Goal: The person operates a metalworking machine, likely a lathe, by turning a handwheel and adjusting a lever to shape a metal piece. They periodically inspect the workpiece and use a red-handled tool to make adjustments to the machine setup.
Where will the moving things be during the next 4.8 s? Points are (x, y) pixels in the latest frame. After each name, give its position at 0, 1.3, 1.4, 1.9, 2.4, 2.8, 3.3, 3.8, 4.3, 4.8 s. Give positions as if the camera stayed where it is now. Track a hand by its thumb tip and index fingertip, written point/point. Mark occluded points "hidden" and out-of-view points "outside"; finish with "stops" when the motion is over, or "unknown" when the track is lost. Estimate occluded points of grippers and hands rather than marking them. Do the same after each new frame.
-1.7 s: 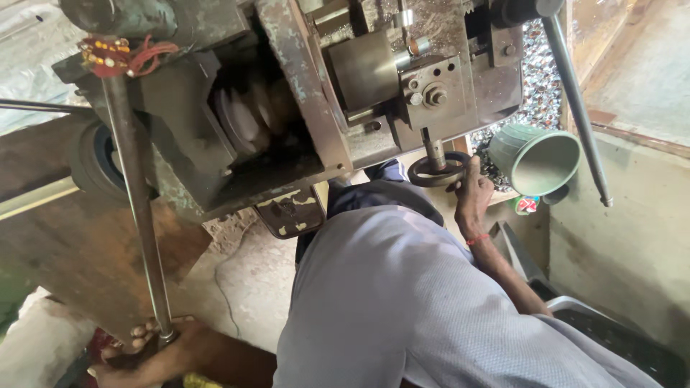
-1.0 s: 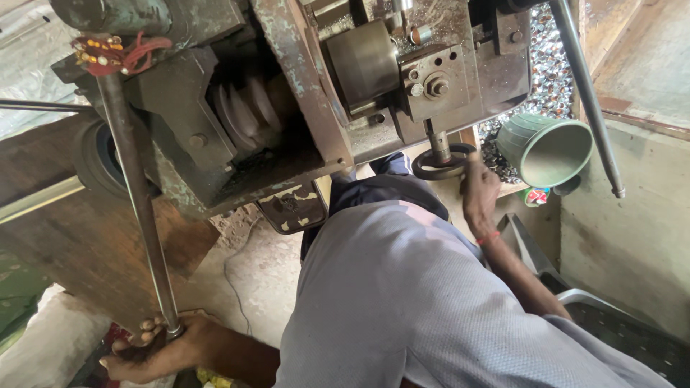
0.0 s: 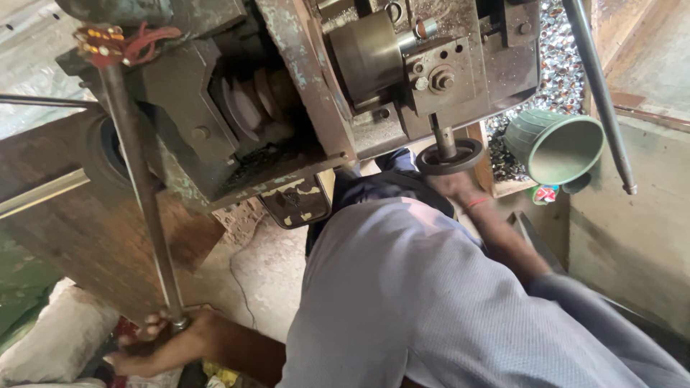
right hand: (435, 171)/(431, 161) (486, 147)/(468, 175) (462, 161)/(451, 183) (439, 186)/(434, 180) (436, 180)/(433, 180) (424, 174)/(426, 180) (490, 143)/(471, 174) (452, 166)/(447, 185) (434, 183)/(437, 185) (431, 180)/(426, 175)

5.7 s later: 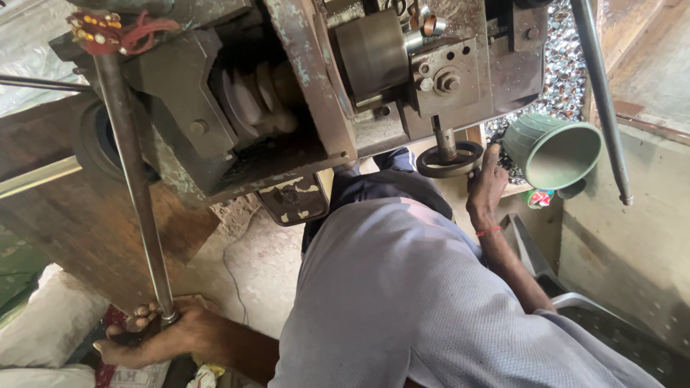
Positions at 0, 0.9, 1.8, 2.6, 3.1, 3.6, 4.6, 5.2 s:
right hand: (497, 147)/(474, 175) (452, 161)/(452, 159) (464, 164)/(460, 160) (499, 144)/(479, 175) (424, 172)/(429, 177) (443, 175)/(443, 170) (483, 151)/(464, 172) (502, 144)/(478, 175)

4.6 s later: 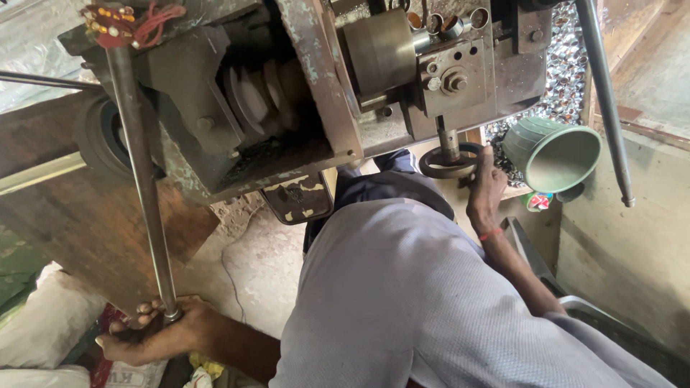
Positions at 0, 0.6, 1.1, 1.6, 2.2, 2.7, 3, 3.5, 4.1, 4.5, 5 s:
right hand: (486, 152)/(466, 172) (505, 145)/(480, 176) (462, 165)/(461, 160) (450, 169)/(453, 156) (427, 180)/(426, 181) (505, 148)/(481, 176) (510, 145)/(483, 164) (450, 166)/(448, 161) (451, 165)/(447, 158) (452, 163)/(451, 156) (499, 147)/(475, 171)

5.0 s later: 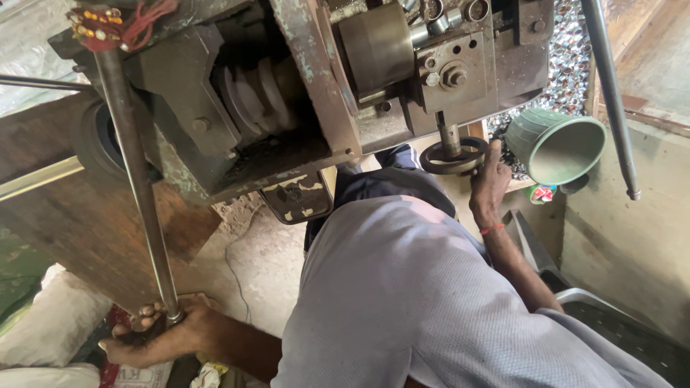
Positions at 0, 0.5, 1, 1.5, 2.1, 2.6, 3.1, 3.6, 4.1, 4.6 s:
long steel lever with knob: (139, 181) (138, 184) (136, 185) (129, 190) (153, 184) (172, 178) (174, 158) (191, 182) stops
small shiny metal ring: hidden hidden hidden hidden hidden hidden (545, 59) (443, 218) (415, 211) (337, 210)
red plastic tool handle: hidden hidden hidden hidden hidden hidden (531, 97) (531, 97) (531, 97) (515, 40)
left hand: (109, 345)/(113, 334) (102, 346)/(126, 331) (104, 350)/(123, 332) (107, 355)/(122, 337) (181, 308)/(178, 297) (244, 284)/(224, 271) (247, 267)/(237, 264) (450, 254)/(440, 206) (422, 223)/(416, 198) (340, 222)/(334, 205)
right hand: (498, 143)/(474, 168) (505, 139)/(482, 169) (458, 159)/(457, 156) (463, 174)/(454, 177) (510, 113)/(520, 114) outside (540, 78)/(550, 51) (470, 210)/(426, 198) (450, 188)/(432, 194) (500, 69)/(514, 48)

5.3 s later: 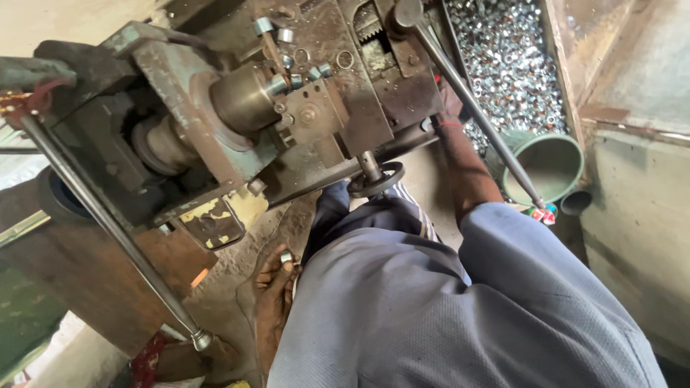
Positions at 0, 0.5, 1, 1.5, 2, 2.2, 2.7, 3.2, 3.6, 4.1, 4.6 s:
small shiny metal ring: (287, 259) (293, 243) (301, 224) (291, 254) (295, 251) (295, 252) (299, 261) (307, 255) (313, 253) (322, 241) (353, 266)
red plastic tool handle: (438, 80) (454, 111) (417, 196) (350, 253) (346, 254) (347, 254) (355, 260) (358, 261) (361, 264) (360, 253) (352, 270)
left hand: (290, 266)/(284, 249) (298, 258)/(285, 233) (308, 238)/(288, 200) (298, 270)/(283, 235) (300, 265)/(290, 244) (301, 264)/(291, 242) (315, 281)/(299, 244) (317, 275)/(323, 239) (322, 270)/(330, 235) (334, 275)/(316, 222) (358, 293)/(348, 268)
right hand: (431, 79)/(438, 67) (444, 116)/(460, 104) (419, 206)/(415, 178) (363, 258)/(370, 230) (355, 256)/(360, 239) (354, 255)/(359, 239) (361, 259)/(365, 237) (359, 255)/(359, 238) (361, 257)/(361, 240) (369, 250)/(363, 228) (359, 255)/(340, 233)

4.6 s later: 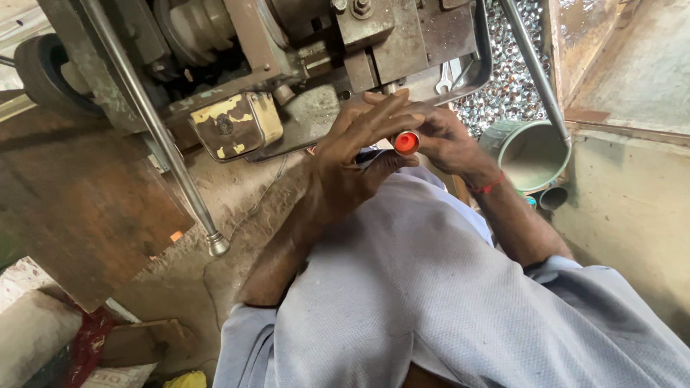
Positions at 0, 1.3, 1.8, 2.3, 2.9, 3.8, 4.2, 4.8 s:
small shiny metal ring: (406, 142) (386, 125) (386, 134) (360, 134) (374, 139) (362, 126) (366, 124) (372, 126)
red plastic tool handle: (408, 142) (428, 130) (425, 134) (455, 130) (427, 176) (421, 123) (416, 131) (411, 128)
left hand: (413, 165)/(415, 119) (395, 148)/(390, 98) (394, 152)/(394, 126) (371, 150)/(372, 127) (377, 157)/(380, 122) (363, 139)/(360, 112) (367, 137)/(366, 108) (381, 144)/(375, 113)
right hand: (406, 144)/(391, 118) (410, 146)/(417, 110) (413, 153)/(417, 118) (444, 143)/(445, 116) (384, 154)/(408, 159) (416, 141)/(430, 111) (406, 148)/(411, 120) (412, 148)/(407, 122)

